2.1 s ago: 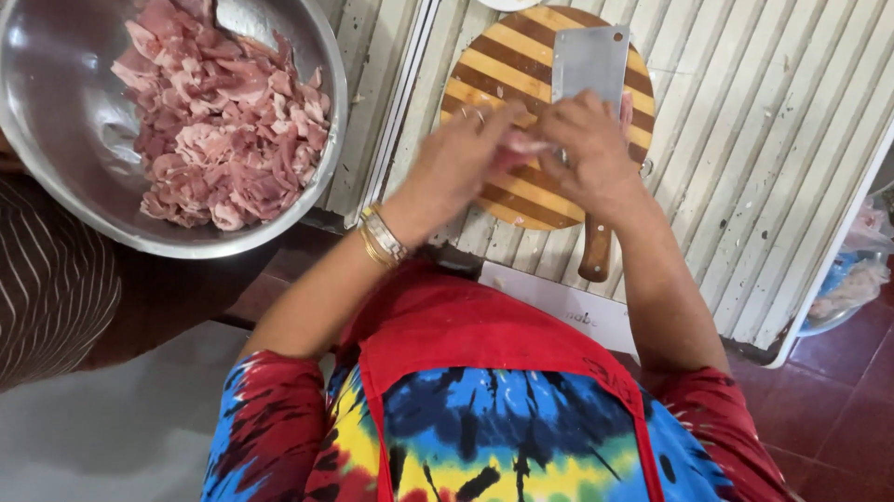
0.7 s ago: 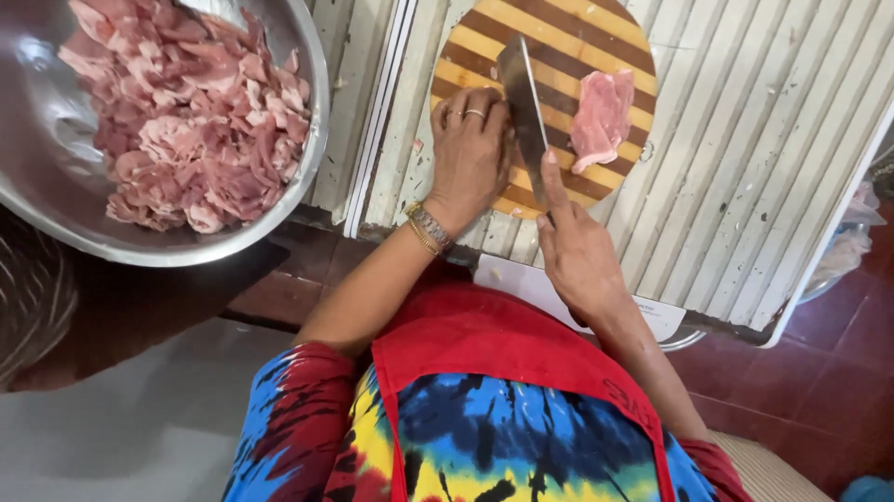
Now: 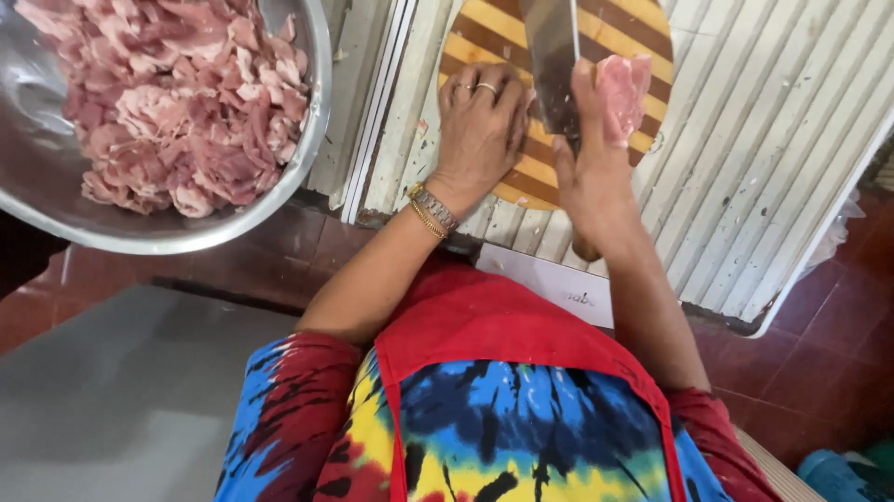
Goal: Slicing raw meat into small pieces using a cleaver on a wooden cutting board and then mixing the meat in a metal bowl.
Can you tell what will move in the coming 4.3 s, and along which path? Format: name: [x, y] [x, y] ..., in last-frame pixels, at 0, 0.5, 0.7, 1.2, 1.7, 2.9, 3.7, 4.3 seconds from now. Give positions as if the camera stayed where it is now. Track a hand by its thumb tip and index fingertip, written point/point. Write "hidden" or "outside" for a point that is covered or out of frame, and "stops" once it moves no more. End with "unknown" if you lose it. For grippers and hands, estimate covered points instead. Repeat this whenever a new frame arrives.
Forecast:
steel cleaver with wooden handle: [555, 67] [635, 78] [555, 74] [550, 74] [603, 98] [519, 71] [519, 91] [519, 93]
raw meat chunk: hidden [519, 111] [502, 110] [463, 106] [522, 133] [510, 142] hidden hidden
left hand: [522, 111]/[519, 89] [527, 114]/[525, 85] [534, 119]/[530, 94] [533, 119]/[531, 112] [530, 132]/[523, 112] [502, 109]/[501, 88] [481, 101]/[488, 84] [492, 97]/[494, 93]
right hand: [563, 148]/[578, 79] [595, 191]/[643, 128] [555, 175]/[573, 107] [559, 170]/[581, 101] [615, 178]/[608, 178] [513, 141]/[534, 98] [530, 150]/[532, 137] [540, 160]/[550, 127]

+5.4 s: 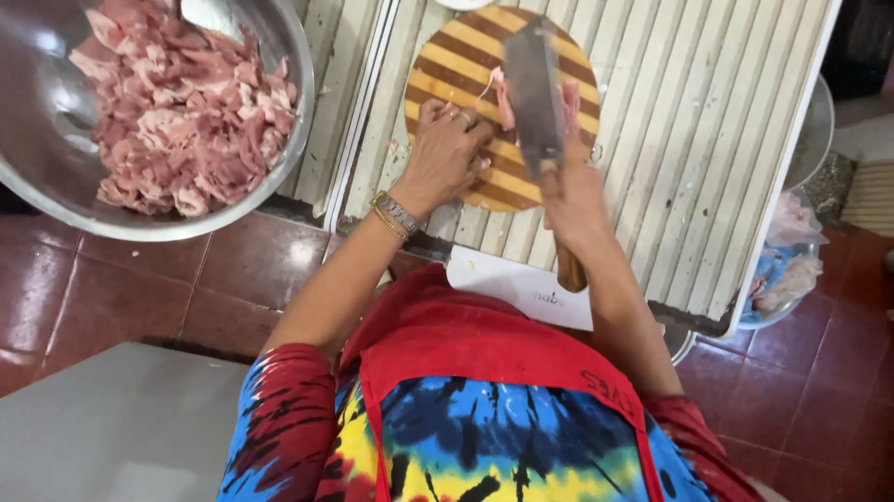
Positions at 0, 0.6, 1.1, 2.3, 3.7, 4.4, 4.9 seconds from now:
steel cleaver with wooden handle: [535, 100] [659, 173] [591, 142] [518, 143] [525, 128] [470, 75] [490, 143]
raw meat chunk: hidden [452, 142] [452, 142] [452, 142] [476, 129] [480, 152] [483, 167]
bunch of raw meat slices: [503, 98] [497, 74] [299, 6] hidden hidden hidden hidden
left hand: [489, 159]/[488, 142] [488, 69]/[490, 73] [290, 21]/[301, 23] [418, 127]/[422, 131] [465, 130]/[464, 112] [473, 112]/[464, 96] [473, 134]/[472, 106]
right hand: [550, 172]/[550, 151] [644, 224]/[644, 234] [594, 204]/[602, 211] [541, 202]/[541, 157] [542, 200]/[545, 138] [495, 124]/[496, 71] [503, 180]/[514, 129]

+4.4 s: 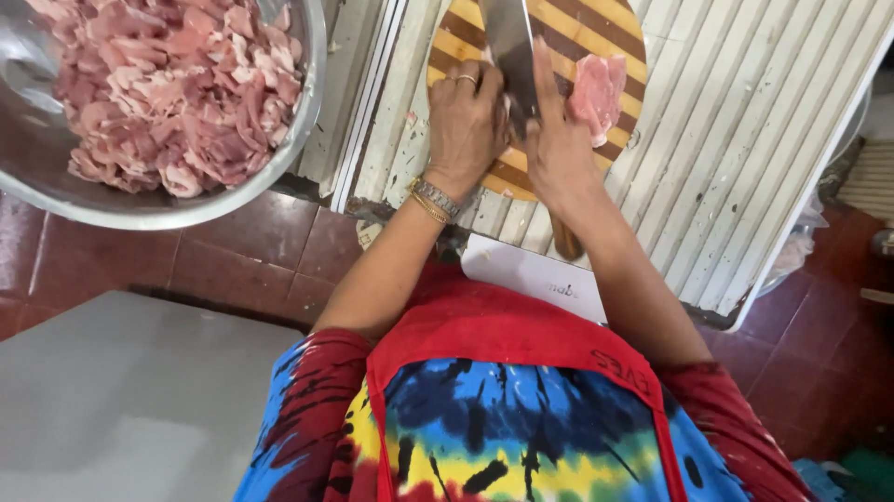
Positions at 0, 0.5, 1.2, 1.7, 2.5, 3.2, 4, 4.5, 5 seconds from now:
steel cleaver with wooden handle: [513, 63] [530, 148] [621, 116] [555, 63] [497, 84] [521, 93] [507, 105] [502, 98] [490, 114]
raw meat chunk: [509, 145] [510, 162] [496, 141] hidden hidden [496, 126] hidden hidden hidden
left hand: [506, 98]/[497, 79] [502, 122]/[506, 92] [480, 122]/[482, 100] [517, 157]/[524, 149] [485, 128]/[488, 108] [490, 126]/[497, 115] [481, 133]/[488, 126] [480, 130]/[483, 117] [471, 139]/[473, 134]
right hand: [535, 122]/[547, 62] [539, 191]/[559, 133] [608, 209]/[662, 123] [563, 148]/[590, 59] [505, 160]/[524, 91] [527, 172]/[552, 103] [520, 197]/[532, 121] [516, 167]/[536, 99] [511, 201]/[512, 126]

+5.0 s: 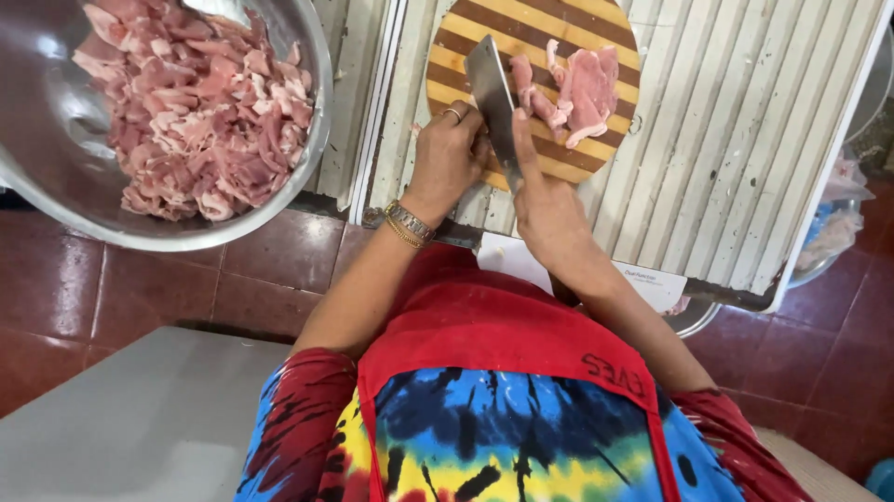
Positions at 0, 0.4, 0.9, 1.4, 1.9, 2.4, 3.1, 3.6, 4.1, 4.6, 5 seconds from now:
steel cleaver with wooden handle: [494, 109] [509, 44] [659, 101] [651, 119] [669, 118] [666, 116] [664, 123] [692, 113] [687, 114] [581, 112] [524, 103]
flat pink slab of raw meat: [590, 92] [590, 92] [590, 92] [590, 92] [590, 92] [590, 92] [590, 92] [590, 92] [581, 117] [526, 124] [520, 126]
bunch of raw meat slices: [539, 92] [544, 90] [549, 87] [555, 84] [315, 59] hidden hidden hidden hidden hidden hidden
left hand: [481, 138]/[482, 133] [488, 134]/[485, 138] [562, 115]/[576, 76] [524, 112]/[533, 105] [343, 31]/[320, 35] [457, 66]/[478, 48] [380, 100]/[368, 90] [570, 79]/[594, 39] [592, 104]/[579, 111] [526, 127]/[513, 102] [515, 130]/[502, 104]
right hand: [524, 190]/[517, 116] [535, 101]/[551, 10] [654, 162]/[683, 110] [658, 183]/[673, 128] [665, 186]/[684, 130] [661, 182]/[679, 128] [662, 181]/[683, 128] [680, 174]/[704, 125] [675, 173]/[701, 127] [585, 183]/[592, 129] [555, 189]/[549, 112]

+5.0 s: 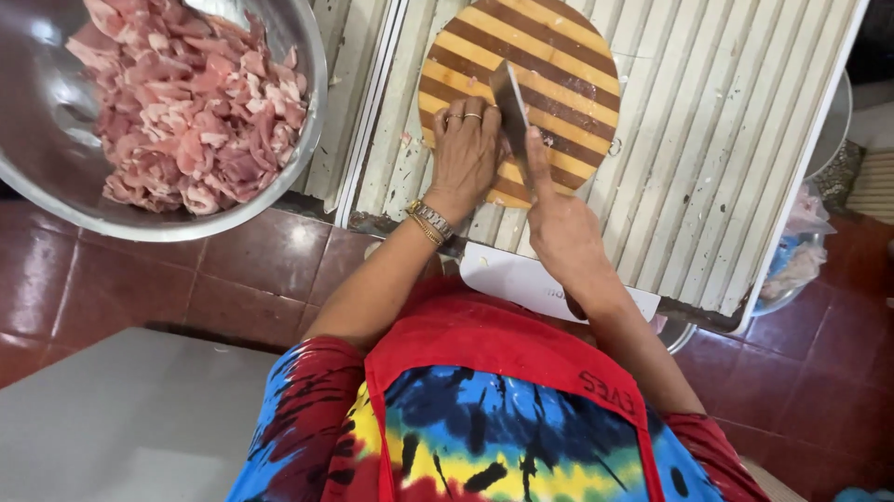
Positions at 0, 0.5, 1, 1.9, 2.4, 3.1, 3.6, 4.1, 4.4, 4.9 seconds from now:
steel cleaver with wooden handle: [513, 119] [515, 124] [515, 110] [547, 122] [636, 133] [621, 139] [551, 51] [582, 104] [548, 101] [566, 107]
flat pink slab of raw meat: [507, 140] [500, 141] [492, 142] [491, 156] [491, 164] stops
bunch of raw meat slices: hidden hidden [556, 104] [529, 112] [560, 114] [562, 108] [595, 120] [558, 130] [579, 88] [579, 88]
left hand: [504, 145]/[493, 120] [490, 129]/[495, 126] [492, 133]/[483, 112] [522, 107]/[505, 89] [530, 131]/[539, 99] [512, 98]/[507, 91] [552, 109]/[549, 98] [519, 108]/[517, 102] [512, 127]/[520, 117] [518, 119]/[521, 111]
right hand: [539, 201]/[536, 129] [537, 189]/[543, 118] [537, 184]/[547, 114] [555, 183]/[579, 110] [620, 194]/[679, 134] [612, 206]/[656, 137] [557, 150]/[570, 73] [580, 185]/[612, 114] [553, 179]/[572, 103] [573, 172]/[603, 104]

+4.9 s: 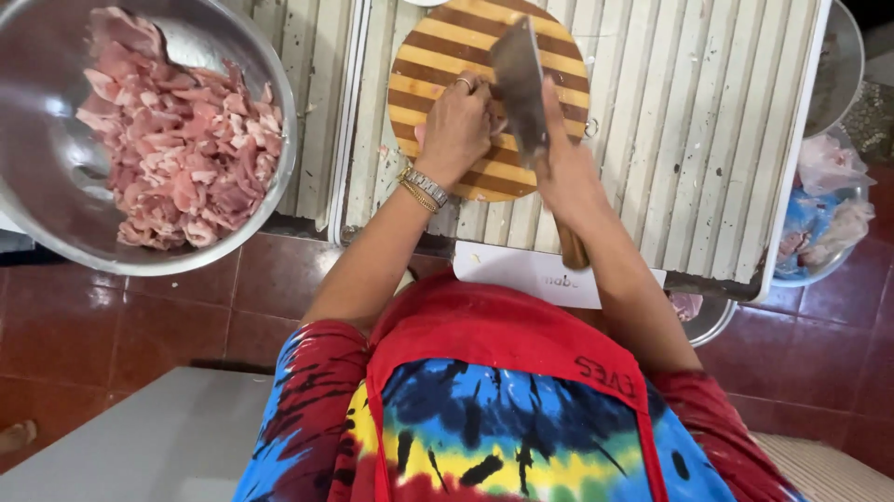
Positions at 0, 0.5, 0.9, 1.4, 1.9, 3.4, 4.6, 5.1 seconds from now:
steel cleaver with wooden handle: [521, 91] [475, 81] [496, 100] [528, 84] [519, 84] [592, 95] [536, 158] [566, 140]
flat pink slab of raw meat: [420, 134] [420, 134] [420, 134] [420, 134] [420, 134] [420, 134] [449, 149] [489, 124]
bunch of raw meat slices: [510, 67] [510, 67] [510, 67] [510, 67] hidden [539, 76] hidden hidden
left hand: [486, 112]/[486, 104] [475, 105]/[472, 95] [473, 97]/[473, 87] [480, 103]/[478, 85] [493, 142]/[485, 139] [511, 73]/[518, 50] [448, 155]/[438, 135] [478, 186]/[490, 175]
right hand: [541, 153]/[556, 81] [523, 178]/[495, 100] [517, 152]/[524, 84] [554, 156]/[555, 80] [541, 149]/[545, 76] [597, 147]/[626, 79] [553, 214]/[567, 147] [582, 200]/[600, 134]

